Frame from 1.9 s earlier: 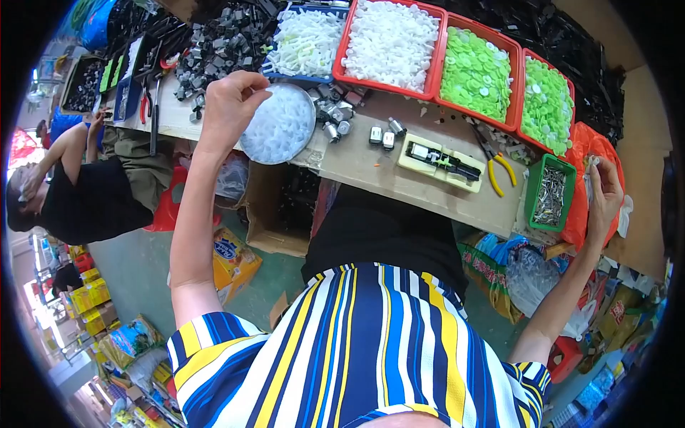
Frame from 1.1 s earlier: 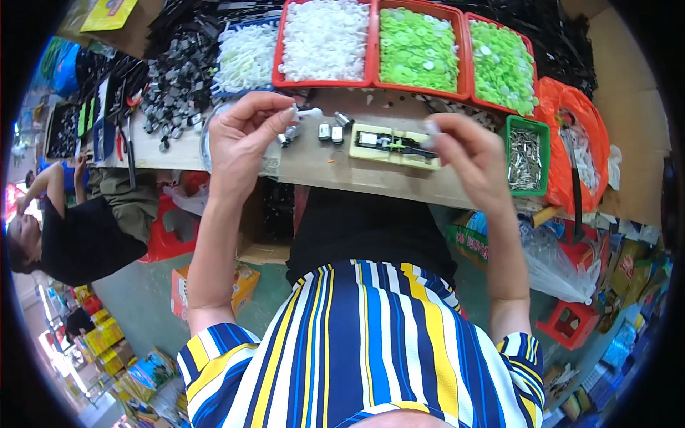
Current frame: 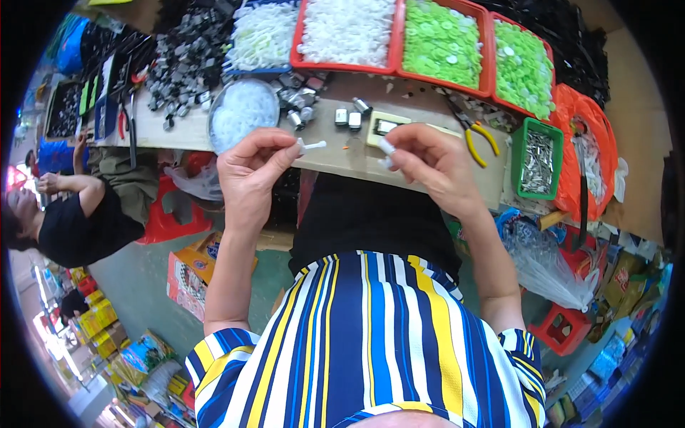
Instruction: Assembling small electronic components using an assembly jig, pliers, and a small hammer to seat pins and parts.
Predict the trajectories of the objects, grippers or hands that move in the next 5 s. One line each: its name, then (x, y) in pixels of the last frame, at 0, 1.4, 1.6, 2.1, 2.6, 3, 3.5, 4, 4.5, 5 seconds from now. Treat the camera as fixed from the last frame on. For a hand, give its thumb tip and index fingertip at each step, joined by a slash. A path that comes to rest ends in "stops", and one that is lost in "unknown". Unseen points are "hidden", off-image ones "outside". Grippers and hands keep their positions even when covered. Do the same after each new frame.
white plastic gear shaft: (311, 146) hidden hidden hidden hidden (413, 130) (437, 138) hidden hidden hidden
white plastic tip piece: (386, 151) hidden (488, 142) (486, 145) (453, 149) (443, 145) (447, 147) (439, 154) stops
left hand: (295, 150)/(290, 141) (497, 198)/(522, 177) (536, 284)/(527, 269) (553, 384)/(527, 361) (392, 172)/(403, 161) (406, 136)/(412, 126) (418, 140)/(426, 131) (412, 149)/(424, 124) (394, 132)/(404, 109) (391, 135)/(398, 119)
right hand: (393, 156)/(384, 145) (464, 142)/(470, 118) (491, 158)/(495, 141) (481, 158)/(488, 138) (456, 160)/(461, 141) (450, 159)/(453, 140) (454, 154)/(455, 142) (522, 38)/(523, 30) (498, 7)/outside (538, 52)/(533, 33)

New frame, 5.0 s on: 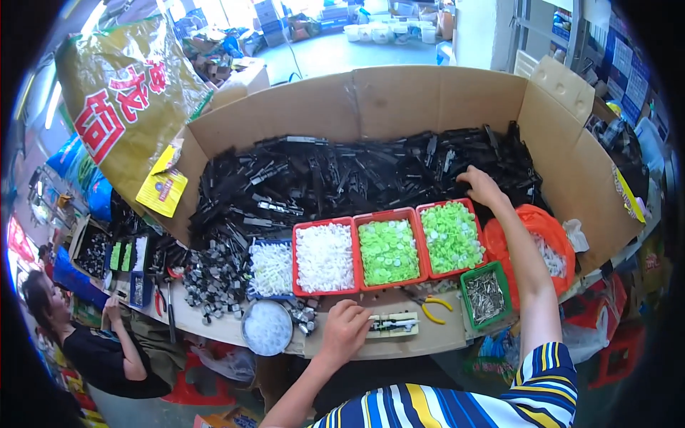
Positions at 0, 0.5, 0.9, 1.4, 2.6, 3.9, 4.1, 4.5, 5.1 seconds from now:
small hammer with black handle: (531, 272) (531, 272) (531, 272) (531, 272) (531, 272) (431, 313) (415, 316) (415, 314) (375, 320)
black plastic housing cover: hidden (452, 191) (398, 289) (388, 303) (392, 317) stops
left hand: (368, 321)/(369, 311) (372, 307)/(368, 286) (396, 301)/(395, 286) (382, 314)/(378, 301) (379, 326)/(379, 313) (378, 327)/(380, 313) (381, 326)/(382, 312) (383, 328)/(384, 316) (386, 345)/(386, 327)
right hand: (469, 191)/(460, 179) (446, 188)/(444, 184) (395, 274)/(389, 264) (400, 316)/(399, 299) (401, 324)/(398, 309) (424, 323)/(423, 302) (420, 327)/(416, 307) (419, 322)/(418, 301) (395, 322)/(383, 307)

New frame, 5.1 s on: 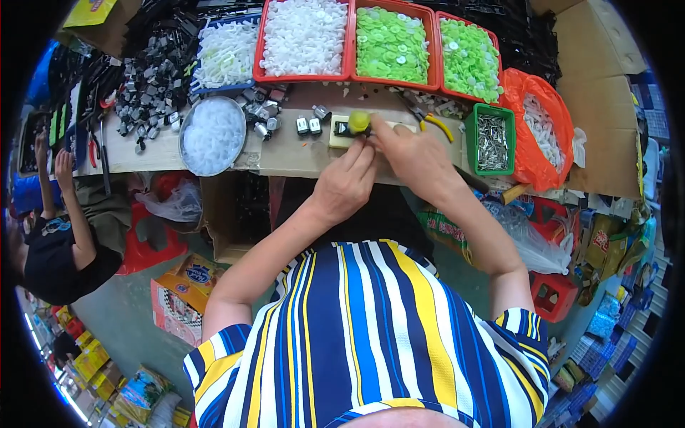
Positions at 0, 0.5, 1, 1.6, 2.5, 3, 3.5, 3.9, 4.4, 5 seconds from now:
yellow-handled pliers: (425, 119) (425, 119) (425, 119) (425, 119) (430, 124) (426, 146) (427, 168) (421, 143) (400, 160) (386, 160)
small hammer with black handle: (369, 131) (413, 126) (459, 141) (540, 132) (541, 148) stops
black plastic housing base: hidden hidden hidden hidden (361, 128) (380, 148) (368, 193) (319, 194) (346, 166) (332, 174)
black plastic housing cover: (351, 129) (351, 129) (351, 129) (396, 136) (364, 123) (384, 144) (370, 187) (321, 191) (349, 162) (333, 171)
white plastic tip piece: hidden hidden hidden hidden (368, 110) (377, 139) (387, 175) (339, 183) (358, 159) (348, 167)
left hand: (366, 174)/(371, 149) (351, 172)/(358, 157) (366, 153)/(374, 134) (378, 143)/(387, 125) (383, 136)/(382, 121) (400, 151)/(393, 147) (381, 149)/(387, 193) (340, 162)/(341, 190) (366, 176)/(364, 159) (351, 182)/(343, 175)
right hand: (388, 143)/(376, 118) (400, 141)/(404, 120) (443, 157)/(449, 135) (540, 126)/(544, 118) (437, 143)/(438, 134) (429, 167)/(427, 159) (427, 186)/(430, 181) (426, 168)/(422, 162) (406, 183)/(399, 167) (401, 179)/(396, 169)

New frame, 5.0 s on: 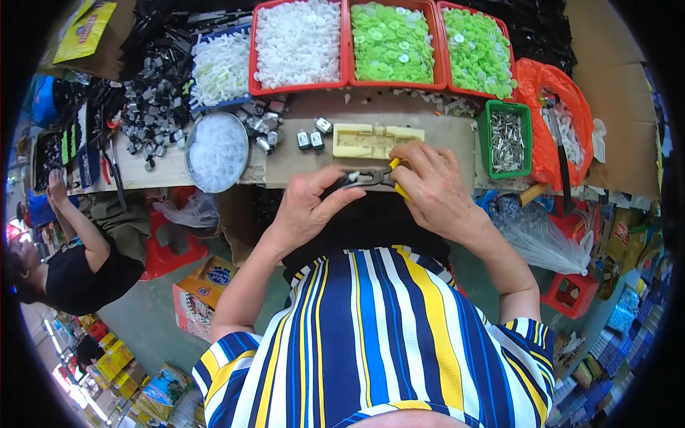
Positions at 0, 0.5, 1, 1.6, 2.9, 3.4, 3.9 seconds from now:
yellow-handled pliers: (385, 177) (437, 120) stops
black plastic housing base: hidden hidden hidden (401, 57) (368, 140) (345, 137) (345, 137)
small silver motor: (303, 140) (303, 140) (303, 140) (303, 140) hidden (340, 137) (354, 137)
left hand: (356, 193)/(349, 185) (311, 153)/(307, 145) outside (344, 26)/(356, 27) (308, 160)/(311, 145) (325, 128)/(335, 124) (326, 145)/(323, 132)
right hand: (410, 186)/(404, 176) (442, 142)/(438, 125) (434, 153)/(436, 131) (434, 105)/(438, 70) (406, 156)/(402, 150) (364, 163)/(375, 132) (363, 147)/(365, 130)

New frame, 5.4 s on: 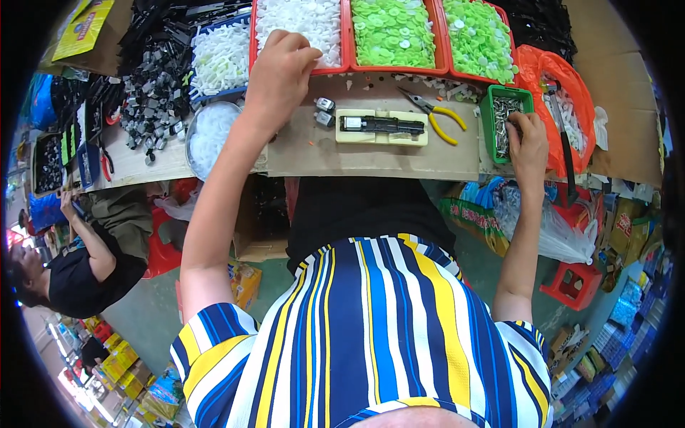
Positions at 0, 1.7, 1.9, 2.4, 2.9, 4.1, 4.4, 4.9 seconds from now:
small white plastic gear: hidden (398, 120) (405, 120) (384, 126) hidden hidden hidden hidden
left hand: (312, 61)/(317, 52) (387, 118)/(387, 115) (386, 117)/(387, 111) (371, 139)/(367, 115) (368, 154)/(368, 133) (389, 46)/(393, 38) (391, 40)/(390, 35) (420, 74)/(420, 71)
right hand: (512, 125)/(514, 118) (403, 125)/(410, 115) (409, 129)/(420, 119) (392, 125)/(395, 117) (381, 126)/(381, 119) (508, 120)/(511, 115) (512, 125)/(514, 121) (468, 107)/(473, 104)

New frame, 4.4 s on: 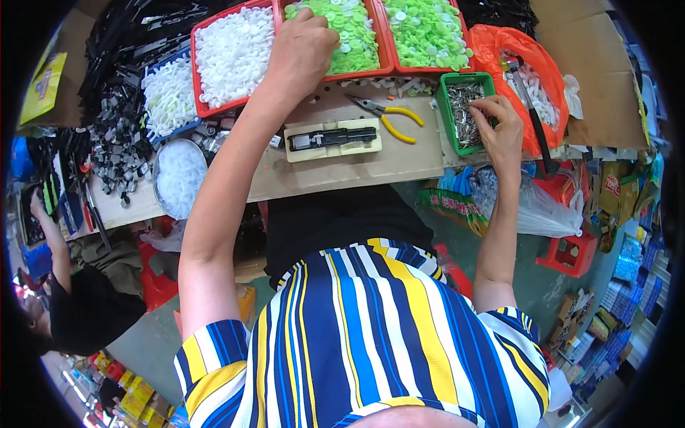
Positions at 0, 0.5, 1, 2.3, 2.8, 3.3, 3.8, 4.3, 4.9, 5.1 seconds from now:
small green plastic gear: hidden (368, 81) (363, 95) hidden hidden hidden hidden hidden hidden hidden
small metal pin: hidden (409, 104) (371, 102) hidden hidden hidden hidden hidden hidden hidden
small green plastic gear: hidden hidden hidden hidden hidden hidden hidden hidden (428, 69) (411, 85)
small metal pin: hidden hidden hidden hidden hidden hidden hidden hidden (460, 98) (426, 92)
left hand: (332, 46)/(331, 41) (361, 79)/(363, 74) (357, 103)/(358, 88) (324, 167)/(319, 149) (318, 169)/(323, 146) (323, 167)/(325, 148) (375, 108)/(379, 93) (430, 65)/(439, 63) (424, 70)/(421, 68) (407, 85)/(406, 81)
right hand: (474, 110)/(476, 106) (417, 104)/(422, 99) (376, 110)/(381, 104) (338, 144)/(339, 139) (340, 144)/(337, 142) (348, 144)/(342, 136) (470, 112)/(472, 106) (466, 108)/(468, 106) (467, 103)/(470, 99) (434, 100)/(438, 90)

